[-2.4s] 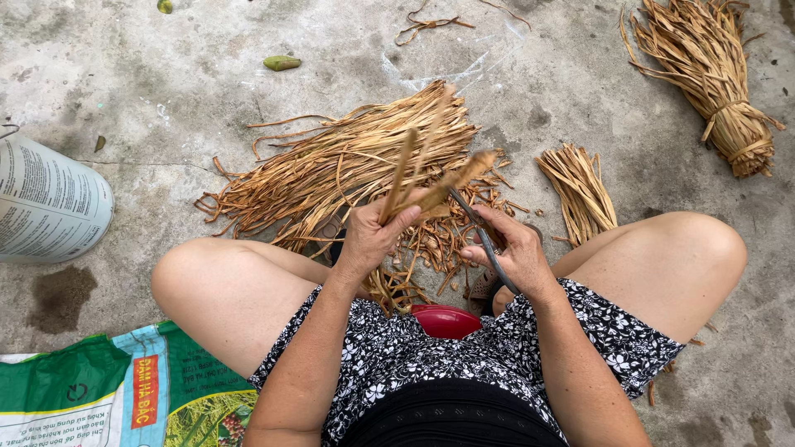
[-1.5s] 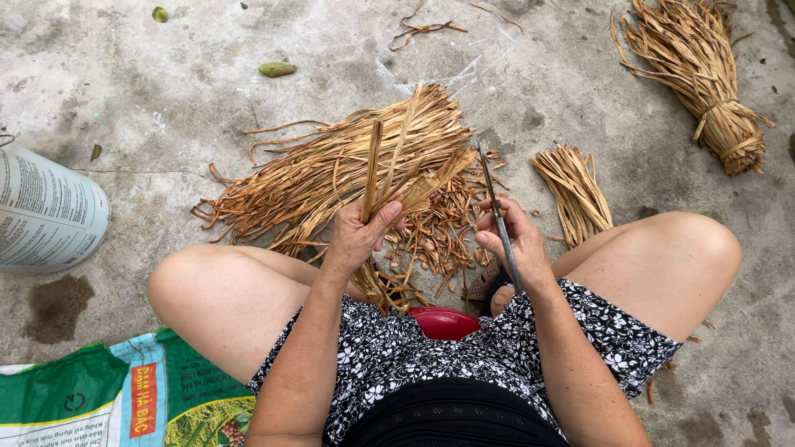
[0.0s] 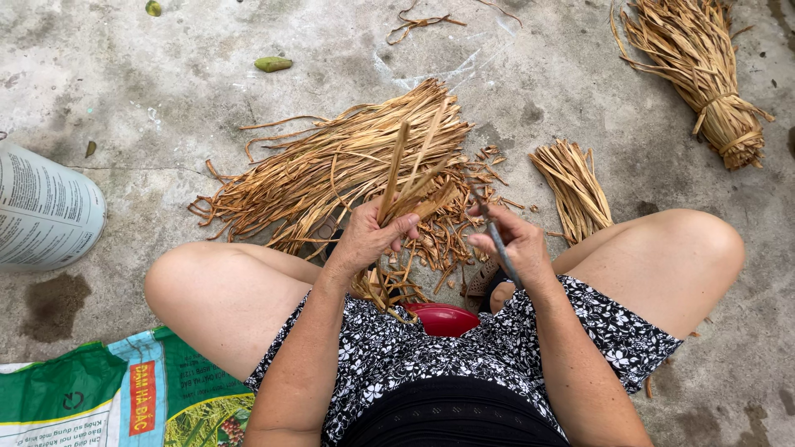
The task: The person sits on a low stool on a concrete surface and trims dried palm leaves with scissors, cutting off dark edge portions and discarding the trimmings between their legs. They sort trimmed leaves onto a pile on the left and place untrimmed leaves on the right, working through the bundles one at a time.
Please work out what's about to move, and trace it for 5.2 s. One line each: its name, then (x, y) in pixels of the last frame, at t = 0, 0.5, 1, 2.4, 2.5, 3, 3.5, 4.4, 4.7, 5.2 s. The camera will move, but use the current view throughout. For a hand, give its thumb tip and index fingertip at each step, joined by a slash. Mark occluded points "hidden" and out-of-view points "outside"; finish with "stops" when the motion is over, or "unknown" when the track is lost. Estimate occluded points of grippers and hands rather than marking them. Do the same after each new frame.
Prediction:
metal scissors: (489, 226) (474, 235) (500, 218) (489, 224) (494, 223) (587, 174) (581, 182) (550, 194) (522, 199) (481, 224)
bunch of dried palm leaves: (388, 221) (400, 226) (395, 222) (415, 213) (419, 213) (438, 248) (428, 232) (397, 217) (433, 238) (385, 213)
left hand: (414, 216)/(416, 205) (439, 239)/(434, 212) (428, 222)/(414, 204) (451, 219)/(437, 187) (456, 218)/(447, 190) (473, 275)/(473, 246) (467, 234)/(469, 225) (434, 202)/(435, 196) (484, 238)/(480, 226) (421, 201)/(423, 199)
right hand: (466, 241)/(472, 215) (459, 253)/(464, 219) (477, 239)/(481, 204) (473, 250)/(487, 209) (477, 246)/(486, 209) (540, 199)/(555, 166) (539, 193)/(555, 172) (512, 207)/(533, 179) (491, 219)/(502, 186) (466, 248)/(473, 206)

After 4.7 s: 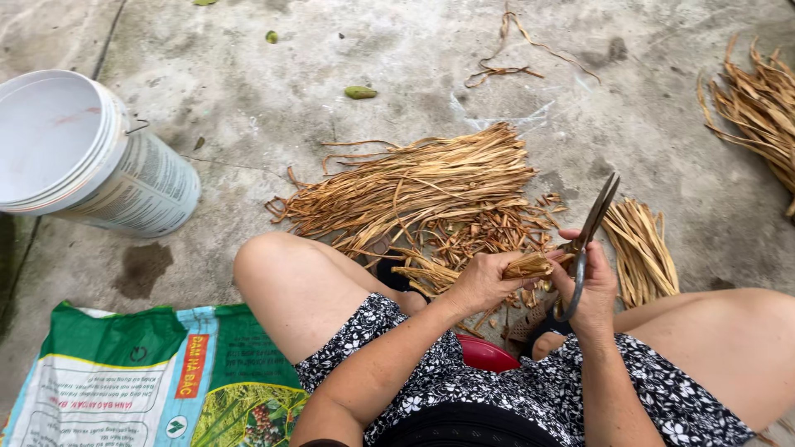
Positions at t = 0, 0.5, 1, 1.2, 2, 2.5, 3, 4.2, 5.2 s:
metal scissors: (581, 248) (535, 266) (528, 270) (541, 266) (520, 271) (502, 264) (531, 260) (640, 253) (586, 258)
bunch of dried palm leaves: (484, 271) (443, 238) (449, 251) (448, 247) (444, 254) (446, 269) (455, 266) (524, 247) (417, 209)
left hand: (536, 281)/(533, 268) (480, 233)/(481, 232) (487, 253)/(486, 251) (486, 250)/(481, 246) (485, 257)/(479, 238) (486, 274)/(485, 263) (496, 274)/(494, 257) (531, 276)/(528, 279) (368, 168)/(384, 158)
right hand: (546, 262)/(563, 232) (516, 287)/(529, 247) (512, 292)/(518, 257) (518, 283)/(526, 258) (503, 291)/(518, 256) (515, 277)/(506, 242) (517, 265)/(534, 239) (585, 249)/(616, 240) (553, 270)/(563, 256)

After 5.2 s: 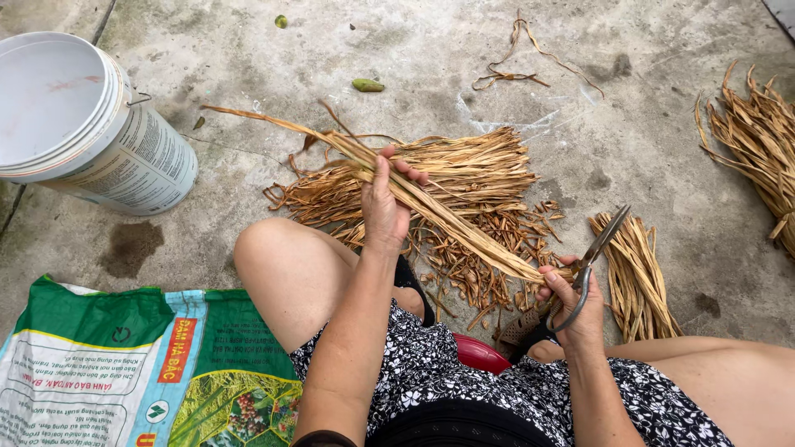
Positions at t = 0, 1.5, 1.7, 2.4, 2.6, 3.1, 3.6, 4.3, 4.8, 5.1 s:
metal scissors: (585, 264) (509, 274) (509, 274) (535, 273) (523, 281) (519, 284) (516, 282) (545, 270) (563, 270) (520, 294)
bunch of dried palm leaves: (422, 205) (458, 227) (462, 226) (412, 231) (415, 238) (428, 253) (420, 252) (452, 277) (436, 266) (413, 254)
left hand: (378, 160)/(394, 151) (482, 217)/(486, 191) (486, 222)/(492, 197) (430, 216)/(430, 225) (434, 234)/(430, 246) (453, 261)/(451, 273) (424, 258)/(415, 263) (454, 297)/(442, 296) (438, 278)/(427, 286) (411, 261)/(407, 265)
right hand: (552, 274)/(562, 261) (493, 295)/(505, 261) (496, 291)/(501, 270) (528, 294)/(518, 269) (514, 307)/(501, 281) (501, 312)/(501, 280) (513, 302)/(496, 283) (536, 290)/(524, 263) (552, 282)/(537, 271) (525, 313)/(497, 297)

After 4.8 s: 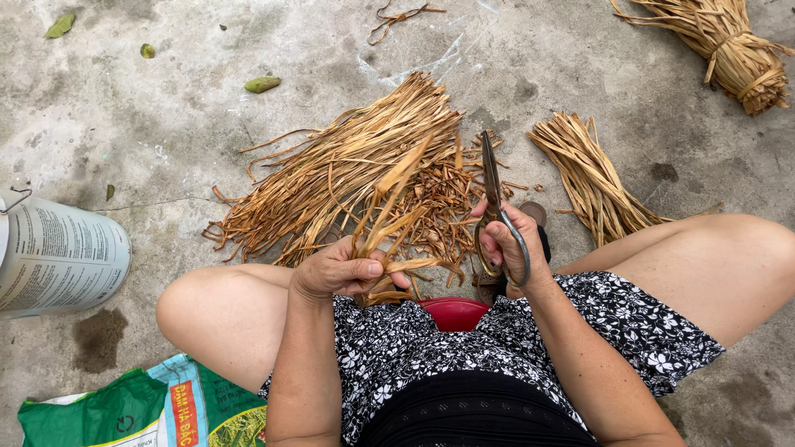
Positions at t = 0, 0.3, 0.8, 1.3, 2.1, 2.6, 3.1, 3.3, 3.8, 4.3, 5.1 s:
metal scissors: (496, 207) (463, 247) (454, 228) (496, 204) (460, 220) (448, 222) (594, 131) (710, 106) (788, 218) outside hidden
bunch of dried palm leaves: (369, 255) (343, 251) (361, 254) (331, 225) (355, 227) (415, 195) (557, 141) (619, 134) (712, 205) (650, 213) (601, 188)
left hand: (374, 266)/(369, 276) (343, 259)/(343, 263) (365, 265)/(362, 268) (330, 221)/(360, 221) (365, 220)/(393, 223) (432, 178)/(453, 187) (514, 225)/(522, 205) (519, 211)/(518, 196) (594, 215)/(594, 200) (625, 204)/(635, 204) (568, 173)/(595, 144)
right hand: (487, 224)/(475, 216) (470, 265)/(446, 256) (455, 239)/(435, 236) (495, 208)/(474, 209) (461, 231)/(446, 233) (418, 253)/(428, 220) (548, 128)/(568, 104) (658, 99)/(684, 78) outside outside outside

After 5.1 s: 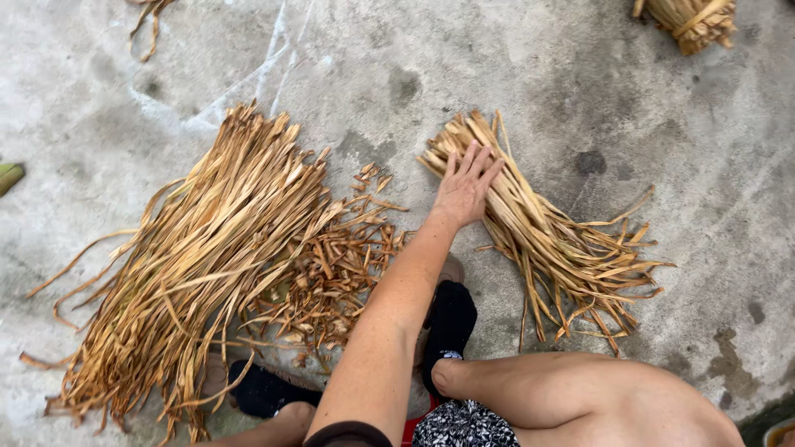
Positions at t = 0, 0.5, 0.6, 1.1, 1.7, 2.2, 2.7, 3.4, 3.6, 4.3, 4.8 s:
metal scissors: hidden hidden hidden (731, 363) (761, 409) outside (331, 420) (372, 421) outside outside outside
bunch of dried palm leaves: hidden hidden hidden (194, 267) (87, 282) outside (316, 438) outside outside outside outside
left hand: (481, 199)/(507, 154) (261, 203)/(242, 178) (231, 228)/(204, 198) (215, 247)/(199, 236) (139, 281)/(142, 268) outside/(255, 430) outside/(305, 379) outside outside outside/(239, 434) outside

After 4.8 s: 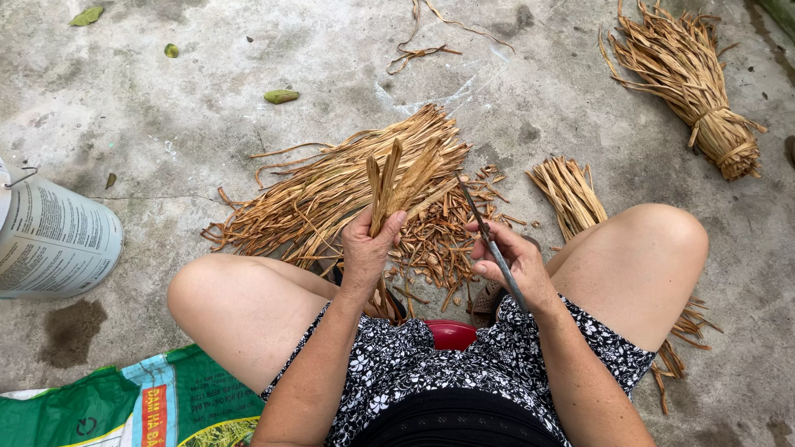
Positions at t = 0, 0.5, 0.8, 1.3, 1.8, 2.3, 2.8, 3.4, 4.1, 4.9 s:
metal scissors: (486, 235) (483, 234) (488, 231) (488, 236) (502, 226) (487, 238) (486, 239) (496, 232) (515, 228) (481, 250)
bunch of dried palm leaves: (383, 221) (401, 233) (398, 234) (395, 236) (391, 237) (393, 238) (395, 241) (397, 244) (400, 247) (395, 242)
left hand: (403, 216)/(401, 208) (423, 228)/(425, 226) (420, 229)/(420, 229) (415, 234)/(417, 236) (413, 232)/(412, 233) (416, 232)/(413, 219) (421, 238)/(423, 228) (419, 238)/(418, 221) (414, 236)/(420, 242) (413, 228)/(406, 214)
right hand: (470, 267)/(470, 227) (466, 262)/(468, 227) (470, 257)/(473, 221) (470, 259)/(474, 232) (481, 246)/(485, 217) (467, 260)/(470, 226) (468, 265)/(471, 235) (475, 255)/(482, 226) (488, 247)/(493, 224) (463, 270)/(471, 247)

